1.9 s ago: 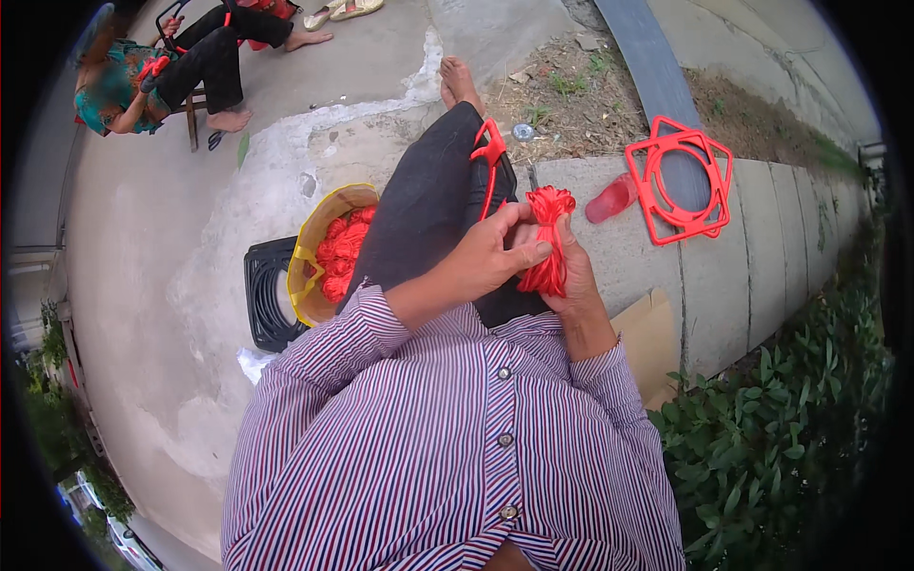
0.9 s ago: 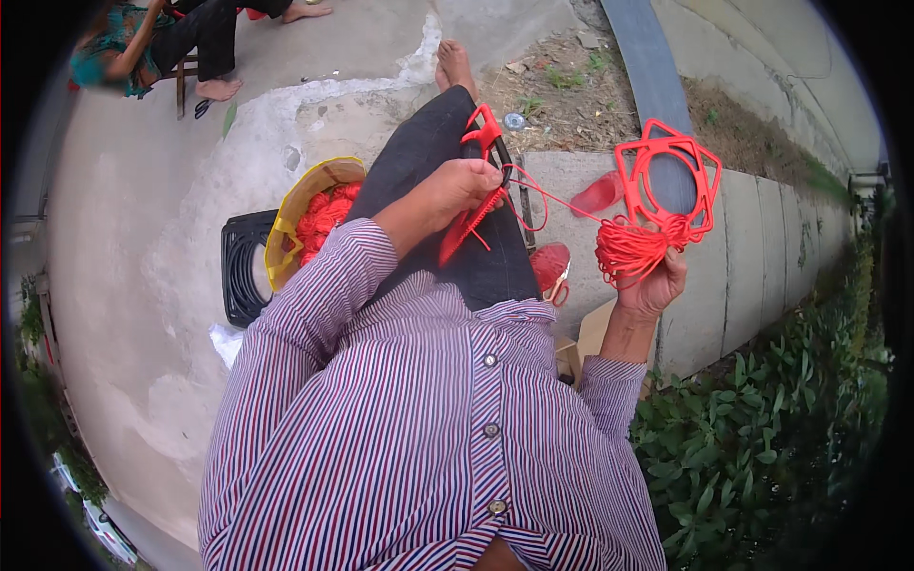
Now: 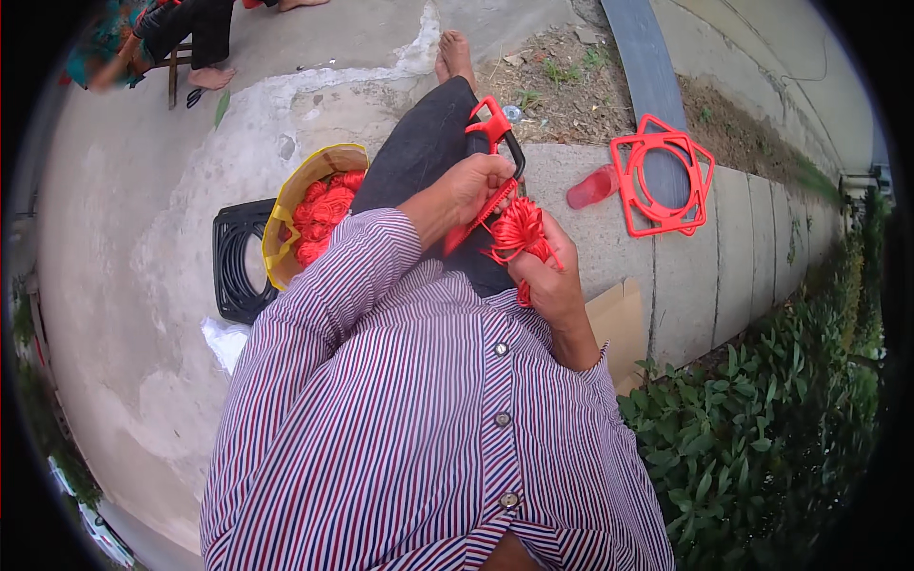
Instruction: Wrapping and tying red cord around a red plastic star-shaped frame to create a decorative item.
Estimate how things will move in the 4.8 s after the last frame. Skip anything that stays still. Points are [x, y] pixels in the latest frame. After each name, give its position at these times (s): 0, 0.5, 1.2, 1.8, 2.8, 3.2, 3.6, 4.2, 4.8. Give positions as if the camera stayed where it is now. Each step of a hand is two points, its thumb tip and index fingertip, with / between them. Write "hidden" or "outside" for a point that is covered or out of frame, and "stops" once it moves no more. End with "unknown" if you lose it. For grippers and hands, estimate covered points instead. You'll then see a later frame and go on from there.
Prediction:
red cord bundle: [523, 243] [550, 208] [690, 206] [553, 253] [591, 160] [503, 334] [568, 245] [499, 155] [695, 297]
red and black cord-wrapped plastic frame: [488, 171] [481, 179] [487, 175] [494, 155] [486, 164] [491, 156] [484, 181] [485, 190] [483, 176]
left hand: [510, 170]/[511, 170] [508, 141]/[506, 138] [512, 142]/[512, 156] [534, 237]/[531, 225] [511, 196]/[501, 181] [517, 196]/[507, 187] [503, 133]/[503, 137] [496, 125]/[489, 143] [487, 132]/[489, 160]
right hand: [514, 246]/[517, 227] [562, 221]/[552, 193] [690, 227]/[674, 205] [585, 251]/[547, 247] [604, 170]/[600, 153] [512, 364]/[512, 307] [566, 245]/[569, 223] [508, 166]/[521, 136] [713, 296]/[700, 292]

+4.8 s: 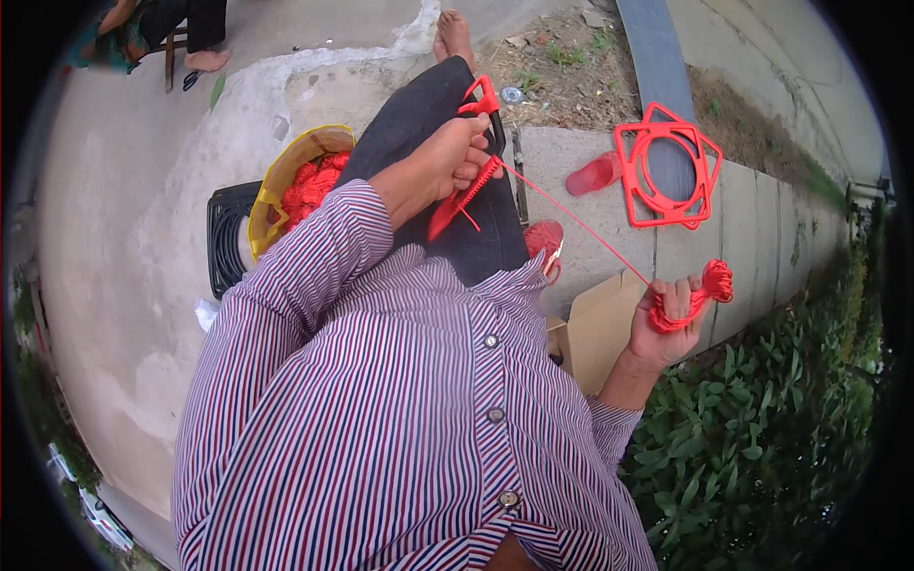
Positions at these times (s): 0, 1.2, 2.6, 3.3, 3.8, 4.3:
red cord bundle: [693, 298] [506, 154] [535, 216] [668, 176] [607, 273] [483, 128]
red and black cord-wrapped plastic frame: [474, 160] [474, 164] [474, 164] [476, 163] [472, 161] [472, 185]
left hand: [481, 114]/[482, 143] [483, 155]/[484, 135] [491, 145]/[490, 146] [500, 131]/[498, 154] [492, 145]/[479, 164] [492, 132]/[505, 109]
right hand: [712, 299]/[698, 293] [519, 169]/[530, 155] [535, 231]/[531, 211] [674, 183]/[661, 161] [617, 280]/[599, 275] [557, 179]/[527, 172]

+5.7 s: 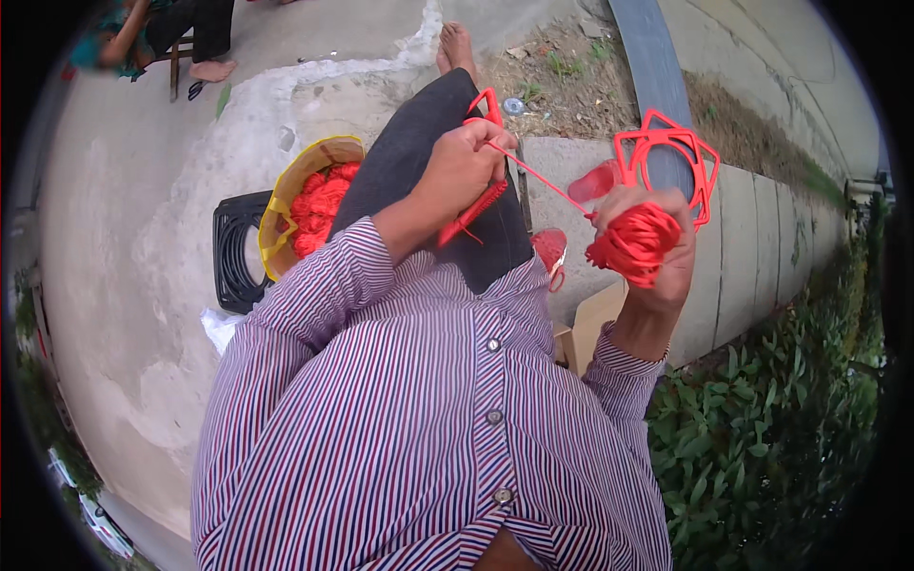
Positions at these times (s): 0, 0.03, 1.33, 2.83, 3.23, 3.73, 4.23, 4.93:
red cord bundle: [633, 243] [588, 211] [707, 269] [694, 260] [662, 294] [500, 164] [502, 144] [704, 223]
red and black cord-wrapped plastic frame: [483, 178] [483, 176] [483, 159] [489, 155] [488, 122] [488, 122] [481, 181] [489, 168]
left hand: [511, 152]/[509, 146] [501, 141]/[502, 142] [504, 162]/[495, 168] [512, 200]/[507, 194] [521, 151]/[519, 147] [487, 143]/[476, 154] [502, 117]/[498, 126] [500, 139]/[499, 164]
right hand: [634, 251]/[624, 225] [596, 226]/[593, 202] [716, 271]/[701, 257] [734, 252]/[701, 218] [634, 326]/[681, 242] [510, 177]/[506, 154] [502, 162]/[502, 142] [727, 201]/[716, 199]

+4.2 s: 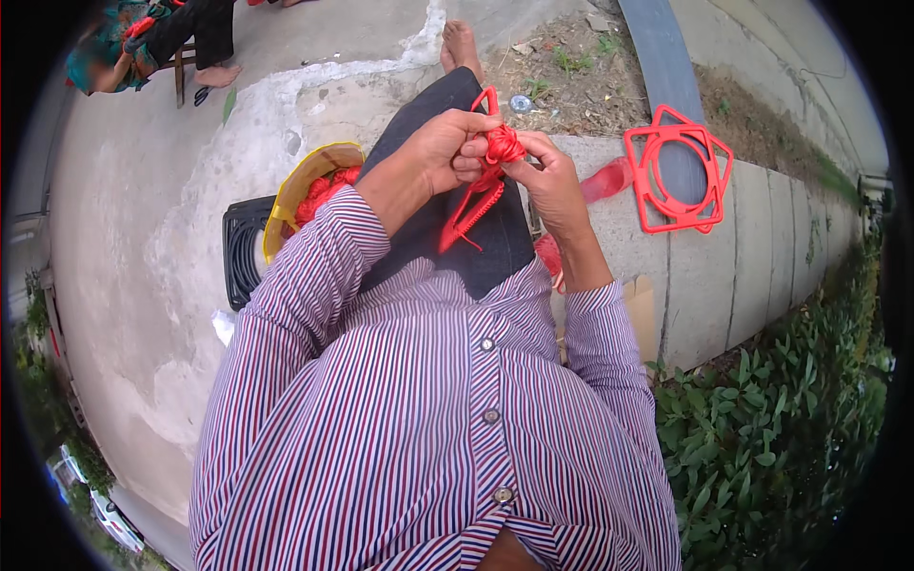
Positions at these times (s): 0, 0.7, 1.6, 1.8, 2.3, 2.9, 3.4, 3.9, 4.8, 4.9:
red cord bundle: [498, 148] [711, 228] [523, 268] [485, 178] [509, 176] [593, 238] [561, 216] [544, 246] [504, 191] [532, 195]
red and black cord-wrapped plastic frame: [476, 188] [484, 175] [472, 213] [472, 213] [472, 213] [488, 205] [477, 182] [479, 191] [460, 178] [472, 185]
left hand: [497, 121]/[493, 130] [497, 142]/[499, 167] [517, 240]/[520, 218] [496, 188]/[503, 150] [482, 174]/[479, 158] [501, 219]/[490, 181] [495, 210]/[489, 172] [508, 207]/[499, 178] [481, 152]/[474, 166] [482, 143]/[479, 149]
right hand: [500, 166]/[499, 145] [736, 204]/[724, 203] [565, 220]/[507, 222] [544, 200]/[491, 216] [524, 194]/[530, 181] [601, 237]/[613, 211] [556, 215]/[557, 195] [539, 252]/[542, 223] [510, 189]/[506, 162] [515, 179]/[512, 147]

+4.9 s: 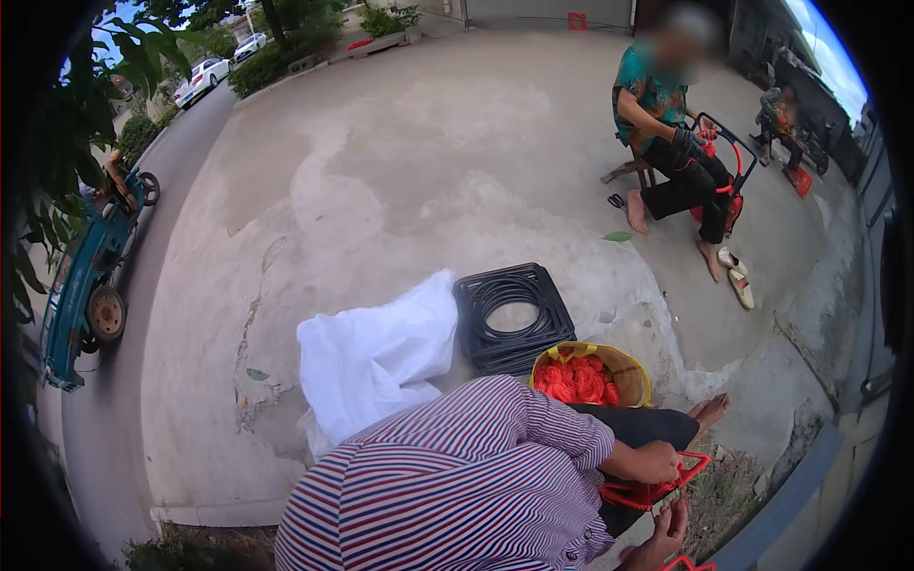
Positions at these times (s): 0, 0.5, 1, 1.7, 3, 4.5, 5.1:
red cord bundle: [654, 518] outside [657, 561] [641, 552] [705, 433] outside [651, 552]
red and black cord-wrapped plastic frame: [657, 482] [662, 473] [660, 485] [678, 484] [660, 478] [651, 487] [652, 486]
left hand: [672, 472]/[664, 471] [657, 486]/[654, 485] [658, 494]/[644, 499] [647, 526]/[647, 516] [688, 452]/[704, 438] [640, 502]/[652, 482] [634, 504]/[651, 482]
right hand: [664, 503]/[679, 491] outside [663, 549]/[666, 548] [658, 552]/[654, 538] [685, 504]/[681, 482] outside [652, 539]/[663, 534]

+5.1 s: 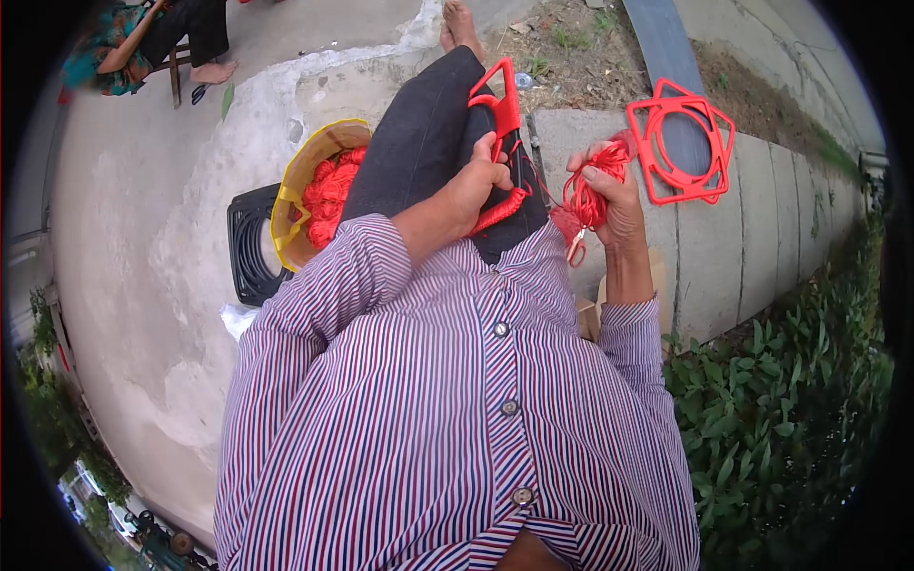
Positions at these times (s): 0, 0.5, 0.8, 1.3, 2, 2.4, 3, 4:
red cord bundle: [596, 183] [639, 192] [623, 238] [524, 189] [769, 199] [535, 159] [624, 204] [657, 191]
left hand: [510, 180]/[496, 139] [511, 177]/[499, 137] [512, 177]/[498, 134] [483, 144]/[485, 156] [504, 135]/[502, 153] [506, 144]/[505, 158] [494, 166]/[491, 165] [495, 152]/[492, 130]
right hand: [576, 177]/[578, 157] [614, 179]/[621, 163] [596, 244]/[600, 208] [535, 198]/[531, 172] [762, 194]/[754, 195] [539, 157]/[533, 167] [633, 201]/[611, 200] [686, 195]/[683, 179]

